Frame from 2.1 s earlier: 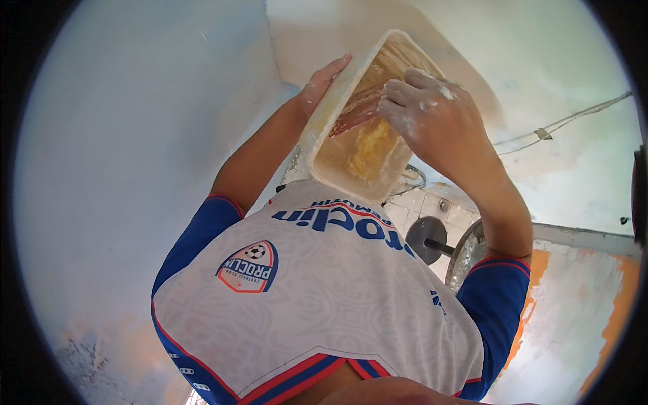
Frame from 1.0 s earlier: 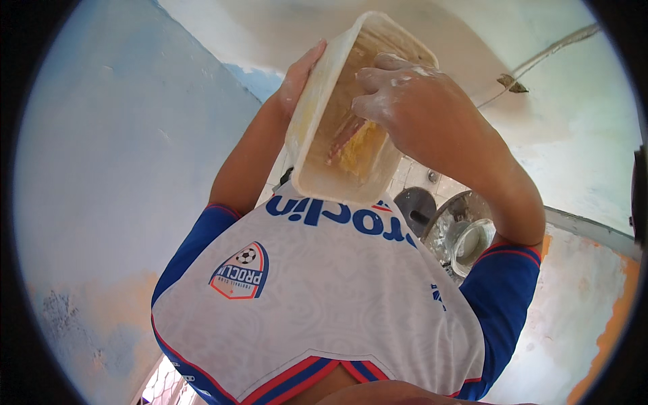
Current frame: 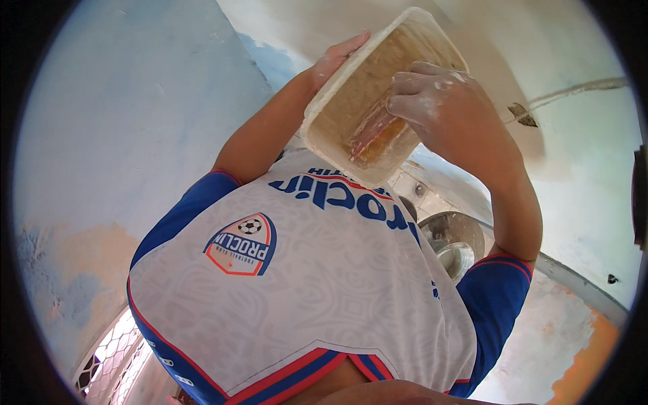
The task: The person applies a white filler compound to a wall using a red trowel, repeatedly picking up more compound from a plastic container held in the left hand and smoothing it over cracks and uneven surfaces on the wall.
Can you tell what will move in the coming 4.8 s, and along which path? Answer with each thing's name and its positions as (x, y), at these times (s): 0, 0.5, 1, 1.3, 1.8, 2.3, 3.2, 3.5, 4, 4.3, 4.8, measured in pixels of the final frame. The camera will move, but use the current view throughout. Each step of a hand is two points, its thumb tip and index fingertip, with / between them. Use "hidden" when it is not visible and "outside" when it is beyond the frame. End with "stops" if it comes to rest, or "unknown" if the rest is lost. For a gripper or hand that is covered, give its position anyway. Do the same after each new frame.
cream rectangular plastic container: (380, 99) (390, 106) (359, 115) (334, 132) (248, 220) (240, 226) (265, 229) (258, 221) (329, 89) (363, 92) (382, 117)
red flat trowel: (377, 130) (383, 99) (419, 131) (403, 145) (457, 91) (413, 96) (432, 138) (403, 109) (516, 123) (435, 123) (380, 113)
left hand: (369, 32)/(405, 56) (384, 32)/(413, 57) (343, 55)/(368, 69) (309, 85)/(338, 94) (235, 207)/(267, 190) (231, 230)/(256, 213) (255, 231)/(277, 217) (244, 222)/(266, 207) (278, 86)/(314, 72) (308, 31)/(360, 32) (359, 37)/(400, 61)
right hand: (409, 109)/(402, 104) (421, 99)/(418, 95) (464, 142)/(469, 127) (442, 151)/(446, 137) (469, 115)/(474, 105) (418, 129)/(434, 128) (423, 175)/(446, 184) (411, 151)/(430, 158) (507, 164)/(521, 170) (467, 170)/(479, 164) (410, 126)/(405, 114)

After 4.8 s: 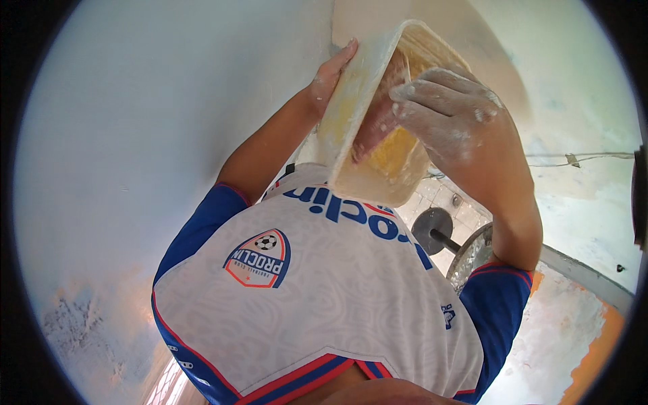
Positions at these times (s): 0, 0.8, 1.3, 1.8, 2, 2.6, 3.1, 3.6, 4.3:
cream rectangular plastic container: (385, 113) (377, 119) (379, 103) (382, 119) (382, 116) (384, 104) (383, 94) (372, 81) (395, 84)
red flat trowel: (380, 113) (378, 104) (383, 85) (379, 123) (382, 115) (397, 111) (397, 109) (434, 100) (465, 116)
left hand: (350, 36)/(395, 55) (372, 48)/(407, 68) (374, 44)/(406, 61) (382, 53)/(410, 76) (380, 54)/(409, 77) (374, 51)/(398, 69) (355, 39)/(399, 56) (350, 43)/(385, 55) (369, 49)/(406, 58)
right hand: (411, 123)/(404, 111) (417, 95)/(409, 84) (431, 82)/(417, 70) (416, 107)/(405, 100) (426, 105)/(415, 94) (430, 104)/(420, 97) (426, 109)/(423, 98) (476, 123)/(483, 117) (499, 133)/(511, 132)

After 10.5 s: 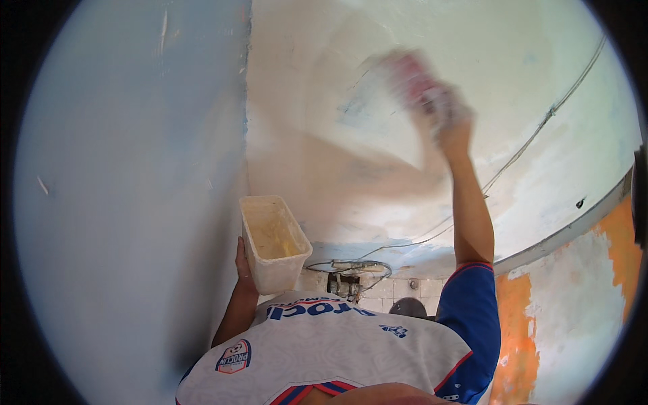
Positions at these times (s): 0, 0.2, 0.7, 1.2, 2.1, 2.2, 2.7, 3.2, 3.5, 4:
cream rectangular plastic container: hidden (273, 255) (292, 248) (291, 246) (349, 257) (376, 272) (486, 320) (500, 331) (477, 317) (333, 226)
red flat trowel: (407, 78) (397, 113) (383, 117) (448, 73) (509, 95) (483, 152) (554, 209) (558, 235) (539, 239) (425, 107)
right hand: (433, 102)/(429, 92) (431, 127)/(430, 120) (416, 128)/(416, 115) (452, 96)/(452, 89) (517, 117)/(516, 108) (506, 145)/(508, 133) (557, 210)/(560, 196) (559, 237)/(561, 227) (546, 234)/(548, 224) (431, 129)/(432, 122)

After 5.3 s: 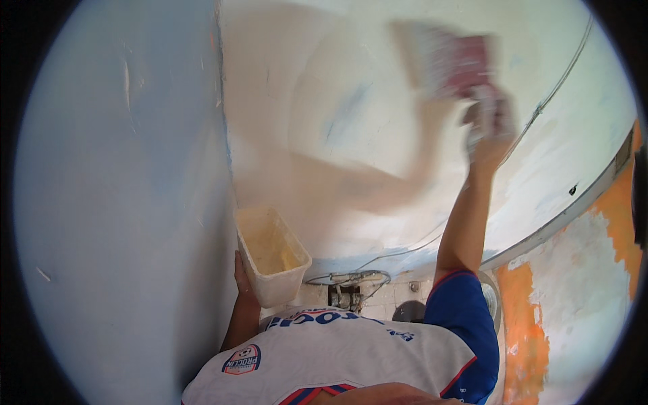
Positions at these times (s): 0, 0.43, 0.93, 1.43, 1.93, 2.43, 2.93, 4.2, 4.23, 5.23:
cream rectangular plastic container: (271, 255) (271, 267) (274, 262) (277, 257) (280, 252) (287, 246) (280, 242) (301, 234) (304, 232) (489, 247)
red flat trowel: (458, 66) outside (503, 1) (342, 143) (382, 130) (393, 154) (390, 161) (350, 221) (347, 217) (502, 237)
right hand: (476, 92)/(477, 78) (512, 26)/(505, 16) (535, 38)/(531, 31) (380, 154)/(382, 136) (405, 152)/(404, 143) (411, 175)/(411, 170) (403, 185)/(403, 183) (355, 223)/(355, 223) (357, 222)/(357, 222) (506, 238)/(505, 239)

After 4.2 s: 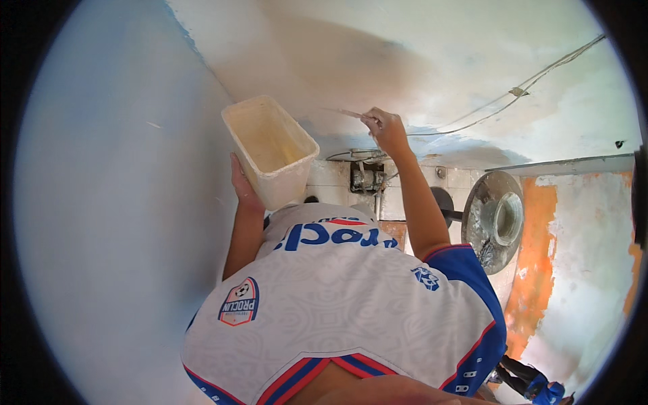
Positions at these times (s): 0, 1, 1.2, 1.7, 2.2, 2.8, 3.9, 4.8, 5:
cream rectangular plastic container: (269, 150) (548, 182) (546, 178) (553, 181) (554, 186) (504, 229) (426, 304) (394, 321) (387, 326)
red flat trowel: (349, 113) (565, 176) (565, 173) (575, 174) (575, 186) (539, 248) (463, 306) (436, 335) (427, 338)
left hand: (234, 156)/(257, 139) (544, 172)/(546, 167) (543, 169)/(542, 163) (551, 176)/(550, 171) (552, 182)/(551, 176) (497, 233)/(498, 219) (405, 303)/(420, 290) (377, 318)/(375, 301) (370, 322)/(366, 303)
right hand: (367, 122)/(369, 122) (569, 179)/(567, 179) (568, 177)/(567, 177) (576, 183)/(575, 182) (578, 194)/(580, 189) (543, 250)/(545, 249) (474, 306)/(478, 296) (446, 333)/(447, 328) (433, 335)/(434, 331)

